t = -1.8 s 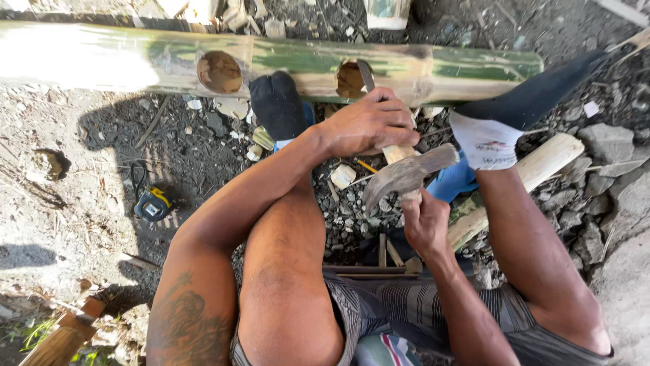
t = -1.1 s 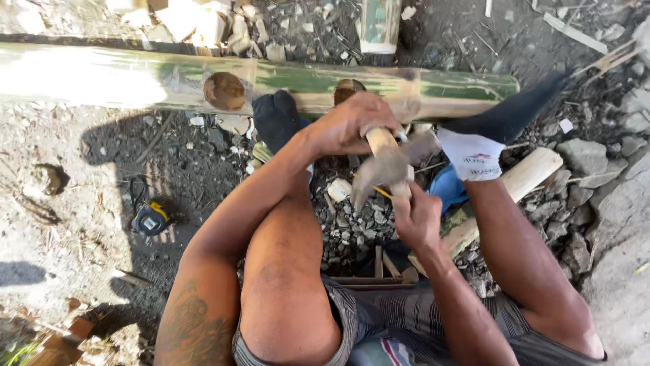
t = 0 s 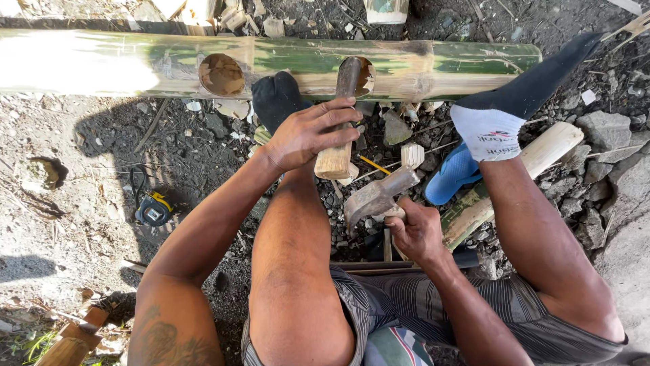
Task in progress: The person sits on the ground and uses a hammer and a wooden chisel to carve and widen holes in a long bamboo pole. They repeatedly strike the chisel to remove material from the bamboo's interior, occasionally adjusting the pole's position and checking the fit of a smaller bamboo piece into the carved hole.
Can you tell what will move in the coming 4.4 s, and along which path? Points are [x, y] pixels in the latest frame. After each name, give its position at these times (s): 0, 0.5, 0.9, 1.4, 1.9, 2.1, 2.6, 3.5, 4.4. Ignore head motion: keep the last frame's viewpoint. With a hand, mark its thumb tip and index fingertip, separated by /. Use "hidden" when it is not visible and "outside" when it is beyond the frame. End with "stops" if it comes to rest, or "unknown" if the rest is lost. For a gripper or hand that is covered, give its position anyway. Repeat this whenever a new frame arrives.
claw hammer: [393, 208] [372, 191] [370, 213] [379, 149] [382, 156] [394, 174] [403, 197] [387, 177] [383, 192]
wooden-handled chisel: [339, 122] [340, 119] [346, 113] [353, 92] [348, 94] [355, 122] [342, 121] [350, 115] [357, 95]
left hand: [336, 142]/[353, 136] [341, 138]/[358, 125] [346, 131]/[363, 114] [366, 111]/[376, 84] [360, 121]/[371, 94] [355, 128]/[371, 122] [336, 133]/[358, 127] [356, 131]/[367, 108] [357, 117]/[368, 98]
right hand: [384, 217]/[398, 217] [362, 207]/[386, 203] [371, 209]/[384, 207] [378, 157]/[387, 146] [384, 151]/[387, 144] [396, 167]/[399, 162] [394, 191]/[402, 192] [384, 181]/[390, 177] [376, 172]/[375, 156]

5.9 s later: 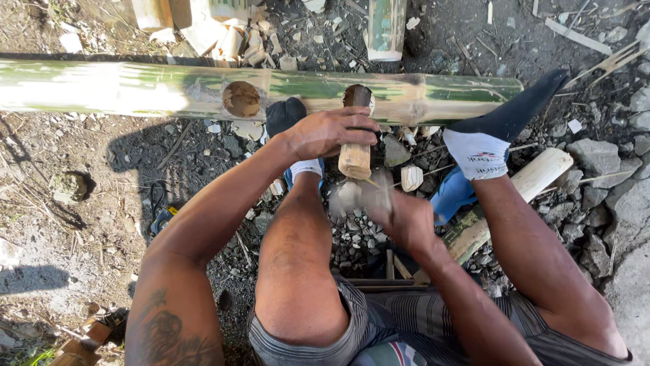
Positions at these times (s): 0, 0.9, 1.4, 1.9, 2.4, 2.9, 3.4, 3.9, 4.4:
claw hammer: [378, 203] [383, 176] [416, 162] [404, 147] [404, 147] [404, 147] [388, 135] [398, 160] outside
wooden-handled chisel: [356, 136] [356, 119] [315, 58] [239, 154] [253, 172] [253, 182] [253, 204] stops
short bamboo piece: [386, 28] [386, 28] [386, 28] [386, 28] outside [311, 266] [299, 235] hidden hidden
left hand: [341, 142]/[372, 139] [353, 133]/[369, 108] [335, 71]/[328, 67] [246, 164]/[230, 150] [261, 171]/[247, 155] [229, 96]/[305, 4] [329, 86]/[293, 23] [416, 119]/[376, 28] [436, 119]/[405, 32]
right hand: [370, 215]/[385, 210] [382, 181]/[389, 179] [411, 166]/[413, 173] [396, 63]/[415, 45] [406, 22]/[405, 16] [397, 174]/[380, 163] [389, 145]/[393, 129] [396, 166]/[405, 152] [613, 192]/[623, 168]

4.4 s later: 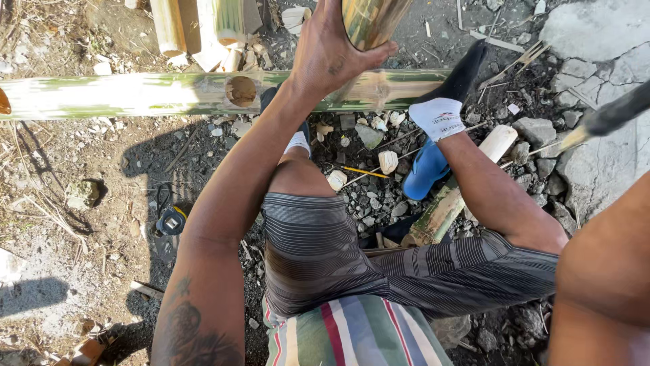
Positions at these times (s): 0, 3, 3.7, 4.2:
claw hammer: [614, 114] [384, 227] stops
short bamboo piece: [372, 20] outside [372, 115] [376, 108]
yellow pencil: [366, 172] [365, 125] [381, 78] [337, 75]
left hand: [391, 50]/outside [400, 52]/outside [371, 169]/[395, 144] [379, 169]/[399, 142]
right hand: [516, 67]/[515, 50] [357, 114]/[357, 108] [367, 73]/[367, 74] [329, 77]/[336, 78]

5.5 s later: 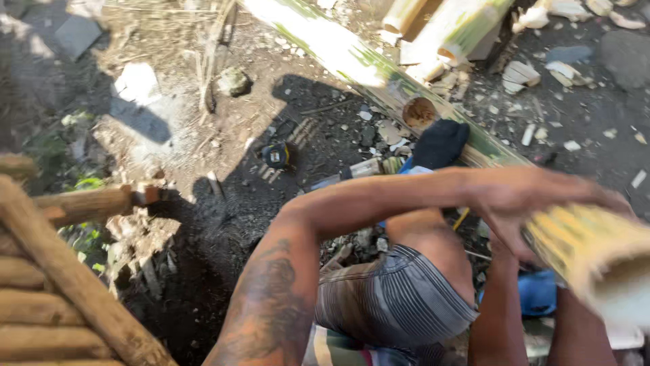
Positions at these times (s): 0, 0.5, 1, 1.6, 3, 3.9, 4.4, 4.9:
claw hammer: [438, 282] [438, 282] [438, 282] [470, 254] [516, 293] [487, 305] [485, 266] [485, 257]
wooden-handled chisel: [355, 172] [361, 177] [367, 182] [536, 127] [499, 203] [489, 203] [490, 199] [489, 197]
short bamboo piece: [579, 249] outside [584, 144] stops
left hand: [572, 268]/[649, 211] [548, 115]/[545, 93] [372, 192]/[373, 167] [555, 145]/[564, 108] [504, 216]/[535, 214] [496, 216]/[524, 215] [495, 213]/[521, 212] [499, 212]/[522, 209]
right hand: [438, 195]/[470, 182] [584, 158]/[648, 166] [582, 163]/[585, 166] [469, 259]/[473, 262] [506, 279]/[506, 281] [487, 271]/[492, 277] [485, 271]/[489, 271] [482, 260]/[489, 262]

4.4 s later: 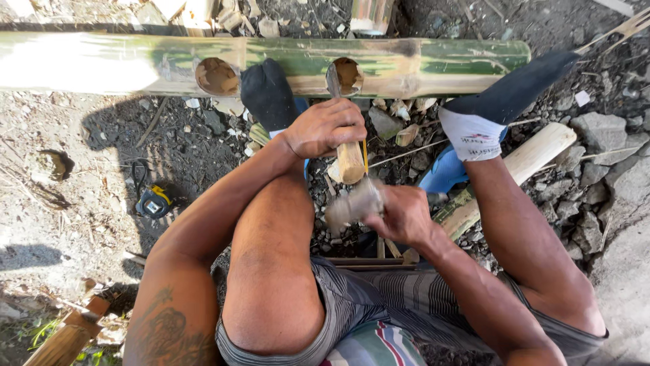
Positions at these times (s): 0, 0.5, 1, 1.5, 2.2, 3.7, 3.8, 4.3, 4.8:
claw hammer: [371, 203] [368, 191] [370, 192] [372, 197] [370, 198] [365, 187] [366, 195] [366, 203] [364, 187]
wooden-handled chisel: [343, 126] [340, 124] [345, 122] [336, 124] [337, 120] [334, 110] [337, 113] [337, 113] [338, 106]
left hand: [348, 146]/[363, 137] [350, 144]/[362, 133] [345, 141]/[353, 123] [338, 144]/[353, 136] [338, 140]/[355, 127] [331, 125]/[352, 125] stops
right hand: [363, 220]/[375, 209] [359, 206]/[374, 196] [363, 194]/[375, 190] [359, 209]/[375, 195] [351, 208]/[372, 195] [351, 204]/[377, 203] [349, 207]/[376, 203] [353, 214]/[375, 204] [350, 196]/[376, 189]

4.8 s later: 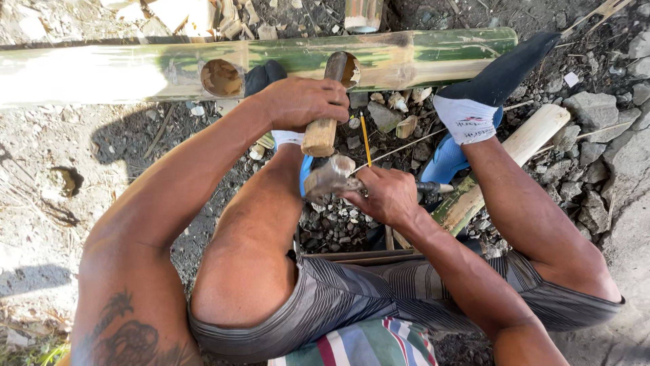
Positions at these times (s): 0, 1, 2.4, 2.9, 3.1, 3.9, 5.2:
claw hammer: [355, 183] [381, 199] [366, 190] [365, 241] [363, 211] [369, 232] [371, 197]
wooden-handled chisel: [326, 107] [335, 128] [347, 124] [349, 130] [343, 128] [346, 124] [347, 118]
left hand: [322, 122]/[342, 123] [332, 131]/[357, 133] [341, 138]/[362, 146] [343, 140]/[361, 144] [335, 135]/[356, 142] [341, 139]/[361, 134] [344, 139]/[364, 136]
right hand: [343, 191]/[367, 183] [366, 204]/[387, 206] [353, 204]/[376, 206] [351, 208]/[365, 205] [353, 211]/[368, 210] [358, 210]/[370, 206] [358, 206]/[374, 201]

